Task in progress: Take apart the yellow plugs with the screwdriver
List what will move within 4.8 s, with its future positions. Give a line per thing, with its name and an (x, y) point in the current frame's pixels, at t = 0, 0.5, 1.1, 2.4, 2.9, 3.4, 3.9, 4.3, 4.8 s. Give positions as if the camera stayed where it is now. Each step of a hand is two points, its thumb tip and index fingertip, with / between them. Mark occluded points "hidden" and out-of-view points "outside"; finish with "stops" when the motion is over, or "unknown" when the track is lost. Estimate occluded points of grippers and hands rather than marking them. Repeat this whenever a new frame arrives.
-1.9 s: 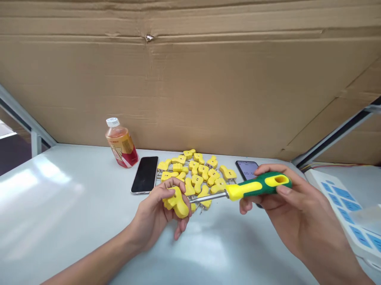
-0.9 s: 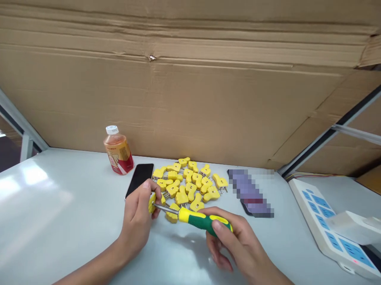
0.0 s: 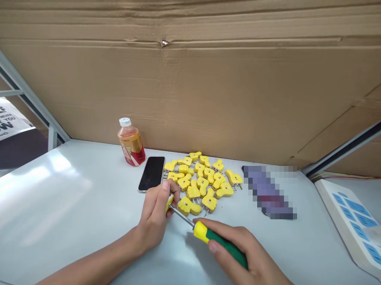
green and yellow screwdriver: (207, 235) (214, 226) (237, 213) hidden (232, 222) (234, 222) (236, 220) (235, 215) (231, 218)
yellow plug body: (170, 203) (171, 201) (184, 211) (174, 213) (174, 213) (174, 213) (175, 213) (174, 212) (172, 208)
left hand: (174, 178)/(177, 207) (175, 176)/(181, 202) (189, 206)/(191, 199) (181, 188)/(190, 196) (180, 187)/(189, 196) (179, 186)/(189, 197) (180, 186)/(190, 198) (178, 184)/(186, 194) (176, 183)/(182, 192)
right hand: (209, 239)/(199, 219) (215, 208)/(216, 225) (250, 204)/(247, 213) unknown

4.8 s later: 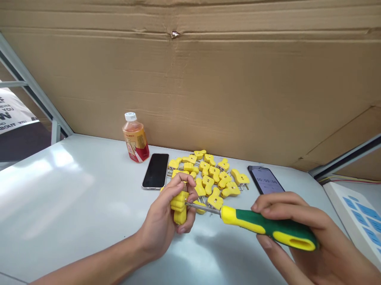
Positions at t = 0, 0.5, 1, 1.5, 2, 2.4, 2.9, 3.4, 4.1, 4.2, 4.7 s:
green and yellow screwdriver: (245, 219) (244, 216) (243, 216) (259, 199) (266, 222) (264, 239) (264, 261) (252, 257) (245, 250) (246, 253) (246, 241)
yellow plug body: (180, 207) (180, 208) (180, 209) (182, 203) (205, 204) (221, 216) (215, 222) (218, 226) (217, 225) (218, 227) (216, 224)
white plug insert with metal pins: hidden hidden hidden hidden hidden hidden (208, 222) (213, 229) (213, 228) (214, 230) (212, 227)
left hand: (185, 181)/(190, 191) (184, 182)/(191, 191) (187, 183)/(192, 191) (184, 185)/(192, 187) (202, 190)/(207, 168) (223, 226)/(228, 201) (212, 223)/(228, 214) (210, 227)/(238, 210) (210, 228)/(235, 210) (212, 229)/(238, 213) (206, 220)/(233, 208)
right hand: (258, 224)/(257, 214) (258, 220)/(255, 210) (257, 216)/(250, 207) (283, 193)/(264, 191) (233, 219)/(226, 222) (232, 226)/(226, 220) (231, 227)/(224, 226) (231, 227)/(223, 234) (231, 231)/(225, 238) (230, 233)/(229, 241) (228, 228)/(222, 233)

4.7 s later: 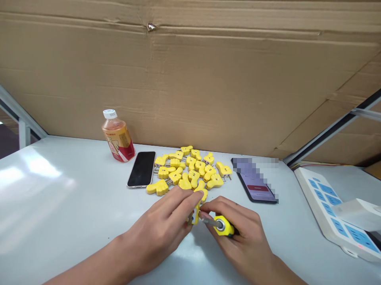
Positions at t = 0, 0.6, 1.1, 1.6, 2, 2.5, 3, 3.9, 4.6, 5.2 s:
green and yellow screwdriver: (221, 226) (223, 228) (220, 230) (219, 227) (213, 230) (220, 213) (214, 217) (215, 211) (243, 197) (232, 241)
yellow plug body: (195, 214) (196, 222) (196, 218) (196, 217) (196, 220) (196, 224) (193, 220) (187, 197) (188, 188) (203, 224)
white plug insert with metal pins: (192, 217) hidden hidden hidden hidden hidden hidden (181, 195) (186, 208) (191, 221)
left hand: (187, 212)/(210, 198) (192, 217)/(208, 204) (191, 213)/(206, 201) (190, 211)/(208, 201) (191, 216)/(212, 203) (191, 216)/(209, 209) (189, 213)/(205, 210) (189, 203)/(193, 191) (192, 195)/(189, 184) (214, 253)/(204, 221)
right hand: (207, 216)/(200, 221) (205, 219)/(207, 225) (207, 216)/(200, 222) (209, 222)/(208, 223) (213, 221)/(199, 226) (201, 215)/(209, 224) (202, 212)/(203, 226) (218, 220)/(218, 224) (216, 197)/(232, 216) (204, 240)/(206, 226)

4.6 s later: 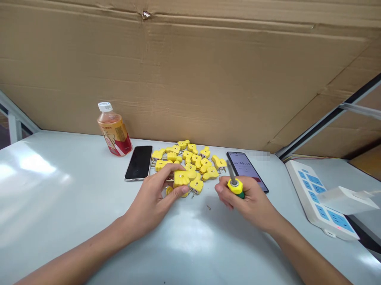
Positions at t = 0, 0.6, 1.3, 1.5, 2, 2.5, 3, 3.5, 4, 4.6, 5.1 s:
green and yellow screwdriver: (235, 185) (224, 224) (250, 180) (229, 193) (234, 189) (239, 184) (218, 194) (211, 198) (213, 201) (206, 195) (208, 195)
yellow plug body: (183, 178) (197, 210) (192, 202) (189, 194) (187, 192) (179, 188) (158, 196) (161, 196) (166, 187) hidden hidden
yellow plug cover: hidden (200, 209) (228, 185) (223, 199) (211, 202) stops
white plug insert with metal pins: (182, 197) (186, 209) (187, 199) (183, 191) (182, 188) (173, 174) (165, 185) (167, 184) (168, 182) (164, 183) (163, 182)
left hand: (187, 185)/(185, 175) (208, 235)/(199, 209) (201, 214)/(197, 196) (196, 200)/(192, 185) (196, 198)/(192, 186) (184, 175)/(185, 185) (171, 164)/(171, 191) (169, 167)/(168, 194) (164, 169)/(165, 193) (161, 168)/(160, 192) (162, 163)/(164, 189)
right hand: (210, 186)/(225, 202) (198, 224)/(201, 212) (226, 186)/(224, 196) (220, 202)/(227, 202) (226, 198)/(225, 191) (240, 188)/(233, 178) (220, 196)/(210, 186) (221, 206)/(204, 197) (218, 198)/(213, 195) (216, 179)/(211, 190) (210, 196)/(211, 192)

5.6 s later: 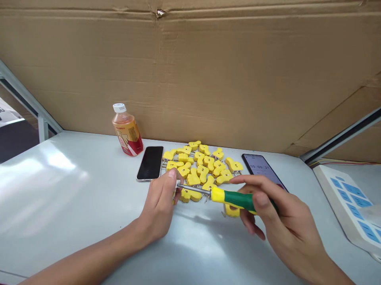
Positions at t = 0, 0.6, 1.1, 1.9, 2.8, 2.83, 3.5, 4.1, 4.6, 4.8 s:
green and yellow screwdriver: (227, 197) (223, 196) (223, 199) (224, 196) (217, 207) (217, 207) (224, 207) (219, 198) (221, 197) (224, 196)
left hand: (177, 165)/(180, 193) (175, 163)/(178, 190) (174, 163)/(179, 190) (170, 162)/(178, 184) (177, 167)/(179, 192) (176, 168)/(179, 193) (171, 168)/(174, 194) (173, 164)/(180, 189) stops
right hand: (237, 192)/(229, 185) (237, 190)/(223, 200) (230, 194)/(221, 199) (231, 203)/(229, 198) (217, 203)/(211, 210) (216, 206)/(212, 214) (225, 206)/(214, 195) (232, 186)/(224, 195) (233, 189)/(231, 187) (227, 200)/(231, 190)

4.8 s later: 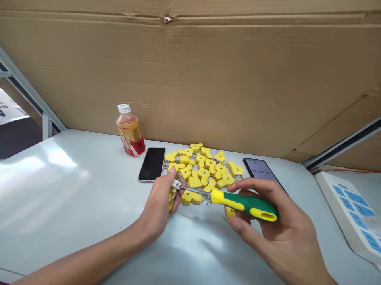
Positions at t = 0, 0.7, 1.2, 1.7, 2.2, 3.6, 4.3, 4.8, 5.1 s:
green and yellow screwdriver: (227, 199) (244, 194) (249, 202) (250, 208) (259, 208) (251, 201) (239, 209) (234, 207) (229, 210)
yellow plug body: (172, 196) (172, 196) (187, 236) (191, 218) (184, 203) (189, 190) (185, 193) (185, 187) (184, 183)
white plug insert with metal pins: (177, 184) (178, 184) (205, 230) (216, 213) (249, 231) (251, 237) (251, 237) (251, 237) hidden
left hand: (178, 165)/(182, 189) (178, 169)/(184, 195) (220, 209)/(206, 245) (207, 186)/(207, 220) (194, 176)/(196, 206) (188, 172)/(202, 193) (191, 174)/(193, 193) (189, 179)/(188, 203) (185, 176)/(185, 201)
right hand: (230, 203)/(234, 194) (248, 184)/(247, 187) (221, 218)/(223, 214) (222, 210)/(225, 219) (248, 230)/(254, 231) (243, 207)/(239, 198) (231, 211)/(222, 204) (232, 208)/(220, 199) (238, 210)/(218, 200)

